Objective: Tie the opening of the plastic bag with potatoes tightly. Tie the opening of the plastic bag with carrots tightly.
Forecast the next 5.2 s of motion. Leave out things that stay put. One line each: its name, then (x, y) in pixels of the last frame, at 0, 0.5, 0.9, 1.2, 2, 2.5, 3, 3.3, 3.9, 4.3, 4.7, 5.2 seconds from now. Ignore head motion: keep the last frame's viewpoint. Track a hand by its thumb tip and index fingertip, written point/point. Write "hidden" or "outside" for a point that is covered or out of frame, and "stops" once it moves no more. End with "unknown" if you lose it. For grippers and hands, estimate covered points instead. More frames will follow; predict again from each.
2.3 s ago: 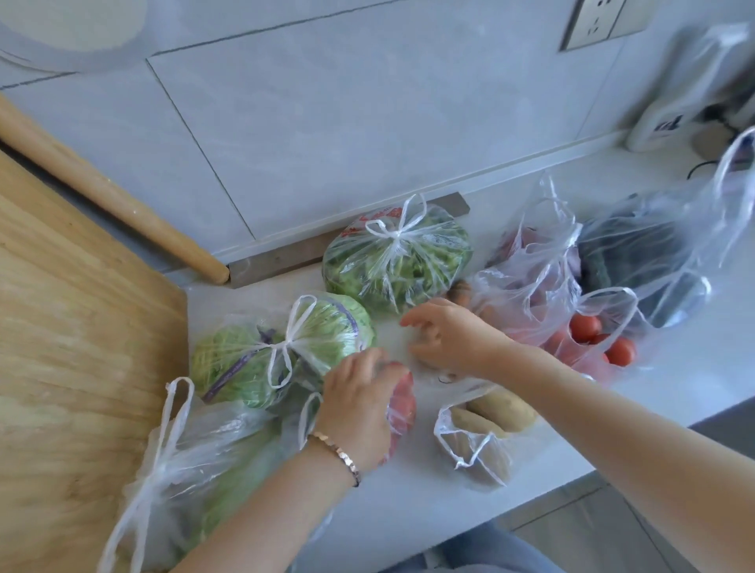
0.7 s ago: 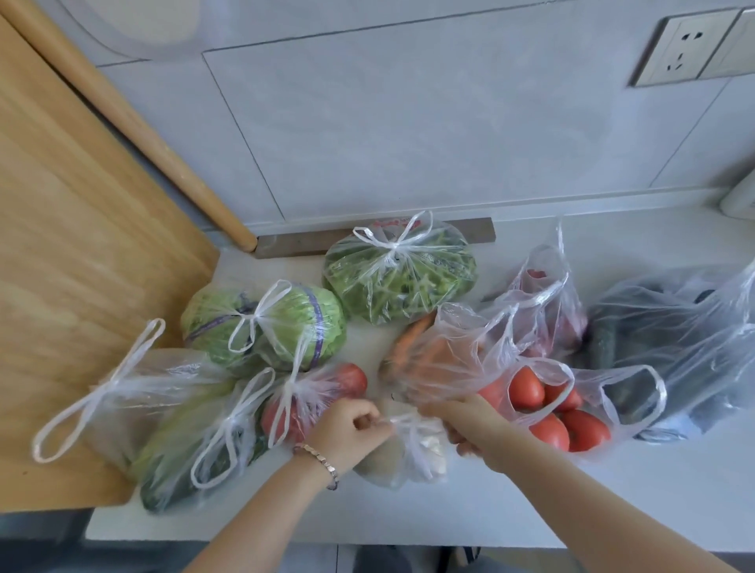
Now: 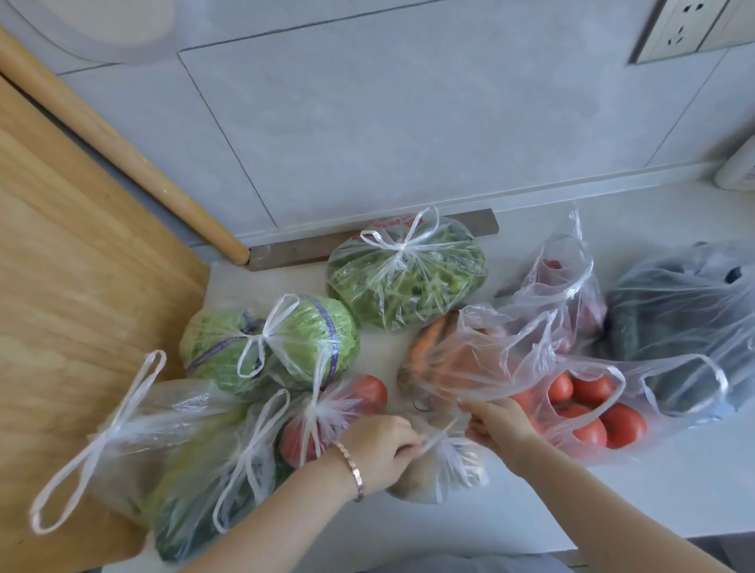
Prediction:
clear bag of potatoes: (434, 461) (423, 454) (432, 457) (424, 456) (424, 462) (436, 451) (427, 450) stops
clear bag of carrots: (462, 358) (462, 358) (462, 358) (462, 358) (462, 358) (462, 358) (462, 358) (473, 355) (464, 348) (452, 350) (447, 351) (438, 348)
left hand: (423, 434)/(413, 449) (431, 467)/(430, 410) (412, 430)/(404, 432) (397, 417)/(414, 396) (413, 417)/(401, 439) (405, 502)/(395, 498) (384, 412)/(384, 435) (444, 338)/(459, 327) (404, 264)/(408, 285) (340, 233)/(341, 254) (449, 327)/(470, 273) (400, 297)/(400, 306)
right hand: (458, 408)/(469, 409) (448, 512)/(440, 444) (455, 429)/(470, 440) (458, 410)/(447, 417) (454, 440)/(457, 436) (444, 409)/(462, 408) (464, 416)/(471, 423) (489, 355)/(466, 349) (536, 265)/(578, 288) (536, 253)/(518, 243) (456, 315)/(439, 299) (482, 314)/(506, 313)

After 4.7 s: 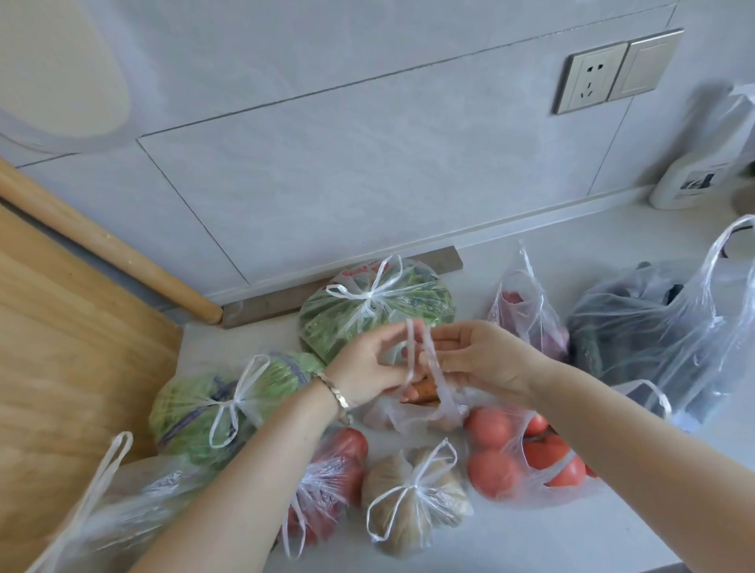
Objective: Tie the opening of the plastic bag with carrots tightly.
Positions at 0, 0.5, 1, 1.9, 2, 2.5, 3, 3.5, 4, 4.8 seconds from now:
clear bag of carrots: (415, 402) (409, 396) (410, 390) (409, 399) (407, 395) (414, 381) (409, 389) (408, 391) (408, 394) (401, 392)
left hand: (413, 378)/(428, 322) (367, 349)/(367, 358) (399, 363)/(384, 381) (400, 431)/(412, 375) (401, 427)/(410, 372) (397, 357)/(384, 371) (365, 382)/(351, 394) (399, 364)/(416, 321) (381, 380)/(370, 398) (362, 332)/(363, 335)
right hand: (416, 368)/(400, 352) (447, 358)/(468, 356) (439, 341)/(455, 334) (409, 399)/(431, 407) (405, 403)/(418, 381) (415, 330)/(447, 338) (434, 366)/(464, 370) (399, 363)/(383, 354) (450, 379)/(475, 379) (443, 340)/(446, 342)

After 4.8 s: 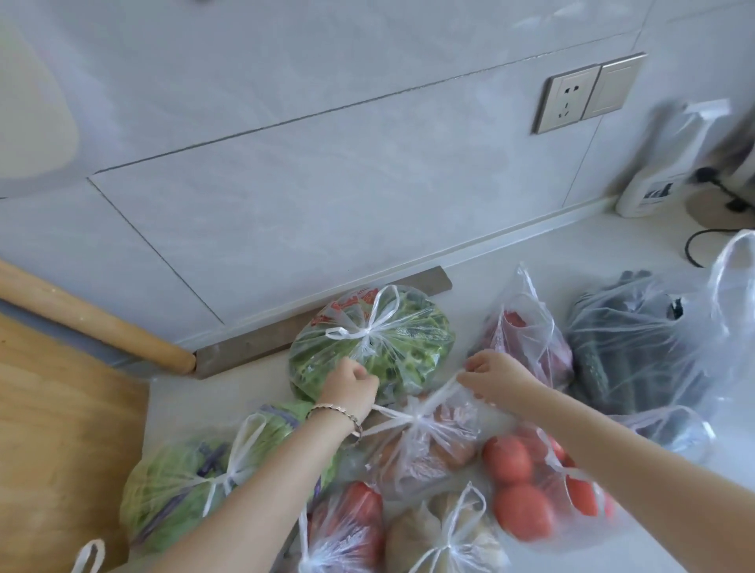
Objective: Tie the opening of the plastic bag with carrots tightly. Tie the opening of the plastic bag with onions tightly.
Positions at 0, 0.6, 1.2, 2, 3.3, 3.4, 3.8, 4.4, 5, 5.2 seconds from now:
clear bag of carrots: (421, 439) (436, 429) stops
clear bag of purple onions: (525, 345) (550, 358) (550, 348) (544, 370) (522, 371) (531, 366) (551, 360) (550, 366) (530, 364) (536, 363)
left hand: (369, 375)/(370, 378) (559, 338)/(548, 327) (483, 323)/(495, 299) (519, 331)/(514, 339) (504, 353)/(496, 332) (506, 337)/(500, 340) (491, 320)/(499, 325) (539, 335)/(542, 300) (481, 324)/(486, 333) (523, 316)/(526, 331)
right hand: (457, 374)/(460, 376) (544, 300)/(539, 277) (587, 282)/(573, 296) (564, 328)/(588, 325) (538, 358)/(530, 345) (546, 342)/(554, 348) (557, 311)/(588, 324) (541, 322)/(526, 315) (539, 330)/(555, 328) (529, 310)/(550, 311)

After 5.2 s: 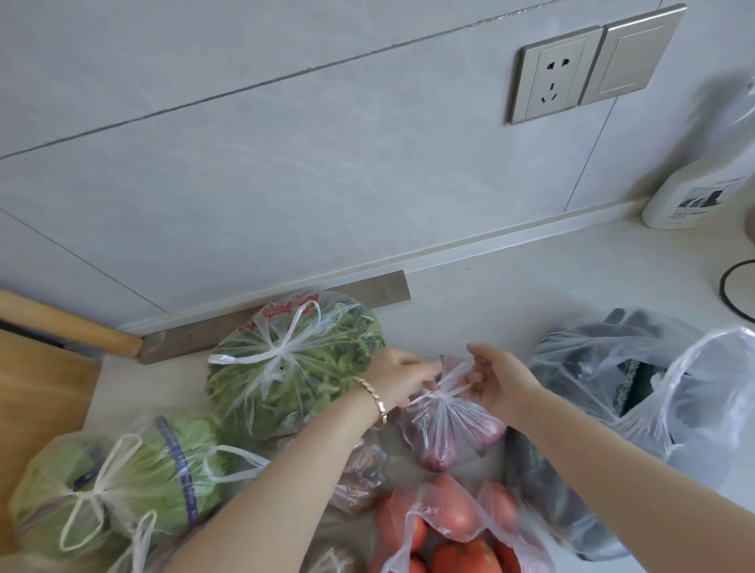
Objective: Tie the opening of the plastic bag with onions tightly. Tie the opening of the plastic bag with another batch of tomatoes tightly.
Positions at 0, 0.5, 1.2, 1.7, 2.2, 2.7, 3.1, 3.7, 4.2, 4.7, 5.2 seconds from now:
clear bag of purple onions: (451, 421) (450, 409) (454, 430) (451, 443) stops
clear bag of large bright tomatoes: (454, 529) (454, 529) (454, 529) (449, 538) (451, 553) (456, 553) (456, 530) (455, 522) (451, 522) (452, 523) (455, 536)
left hand: (439, 365)/(431, 388) (418, 434)/(403, 447) (421, 435)/(400, 456) (364, 569)/outside outside/(456, 506) outside (462, 565)/outside outside/(452, 508) (421, 549)/(413, 522) outside outside/(439, 510)
right hand: (465, 350)/(482, 359) (481, 373)/(485, 366) (469, 387)/(475, 373) (532, 540)/(583, 569) outside/(427, 568) (455, 563)/outside (499, 504)/(503, 519) outside/(462, 526) (480, 569)/(490, 551) (496, 518)/(537, 552) outside

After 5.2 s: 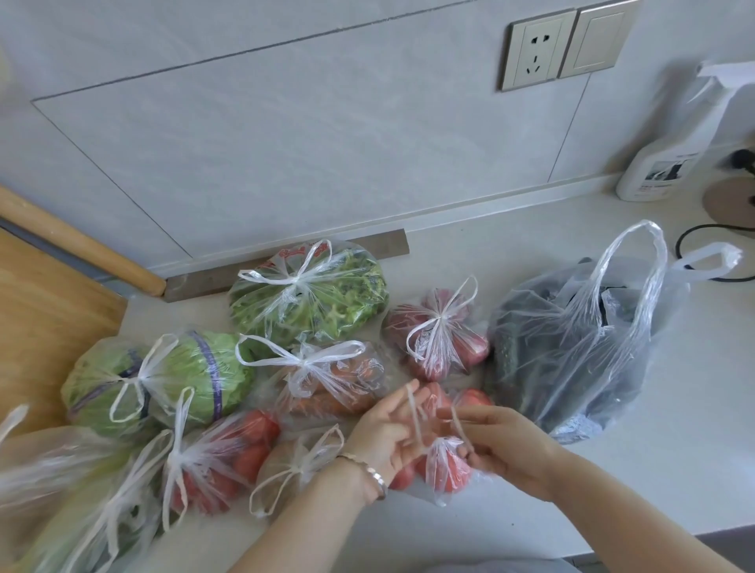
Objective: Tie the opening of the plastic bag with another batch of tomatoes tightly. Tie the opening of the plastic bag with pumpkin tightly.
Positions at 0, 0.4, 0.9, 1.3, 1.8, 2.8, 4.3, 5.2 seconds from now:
clear bag of large bright tomatoes: (439, 445) (440, 445) (437, 439) (437, 437) (444, 430) stops
large bag of dark green vegetables: (569, 348) (569, 348) (569, 348) (569, 348) (569, 348) (707, 343) (738, 380) (677, 375)
left hand: (417, 437)/(426, 391) (458, 433)/(459, 413) (422, 408)/(412, 427) (390, 462)/(369, 469) (475, 314)/(485, 321) (597, 209)/(619, 238) (724, 301)/(745, 239) (722, 340)/(694, 363)
right hand: (450, 436)/(434, 425) (451, 425)/(458, 429) (473, 404)/(476, 403) (482, 405)/(486, 409) (561, 293)/(545, 287) outside (730, 295)/(697, 288) (704, 320)/outside

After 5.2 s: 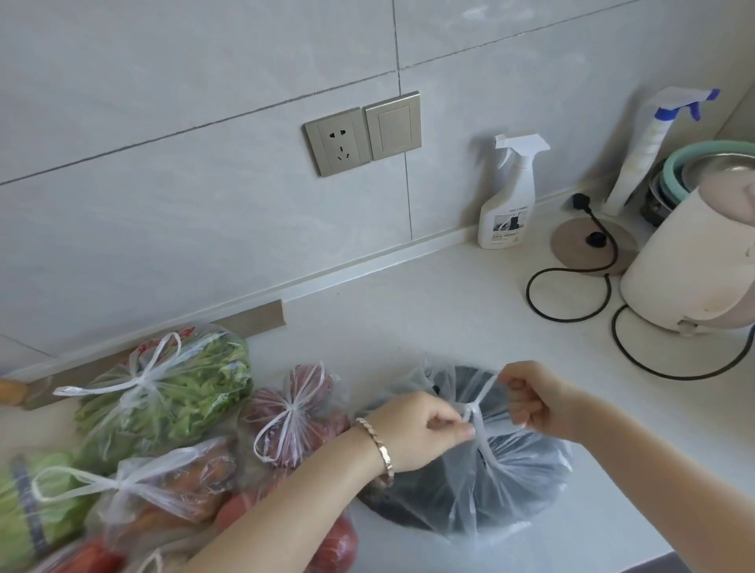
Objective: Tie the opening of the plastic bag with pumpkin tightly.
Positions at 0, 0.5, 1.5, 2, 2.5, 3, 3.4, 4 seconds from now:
left hand: (479, 424)/(459, 451) (403, 424)/(390, 437) (434, 439)/(431, 406) (423, 409)/(418, 379) (397, 407)/(381, 421) (403, 398)/(425, 375) (474, 425)/(480, 391) (444, 431)/(429, 458)
right hand: (500, 387)/(531, 380) (532, 392)/(548, 398) (479, 430)/(483, 407) (479, 404)/(467, 405) (516, 374)/(555, 388) (486, 388)/(462, 397) (442, 429)/(448, 444) (485, 380)/(497, 389)

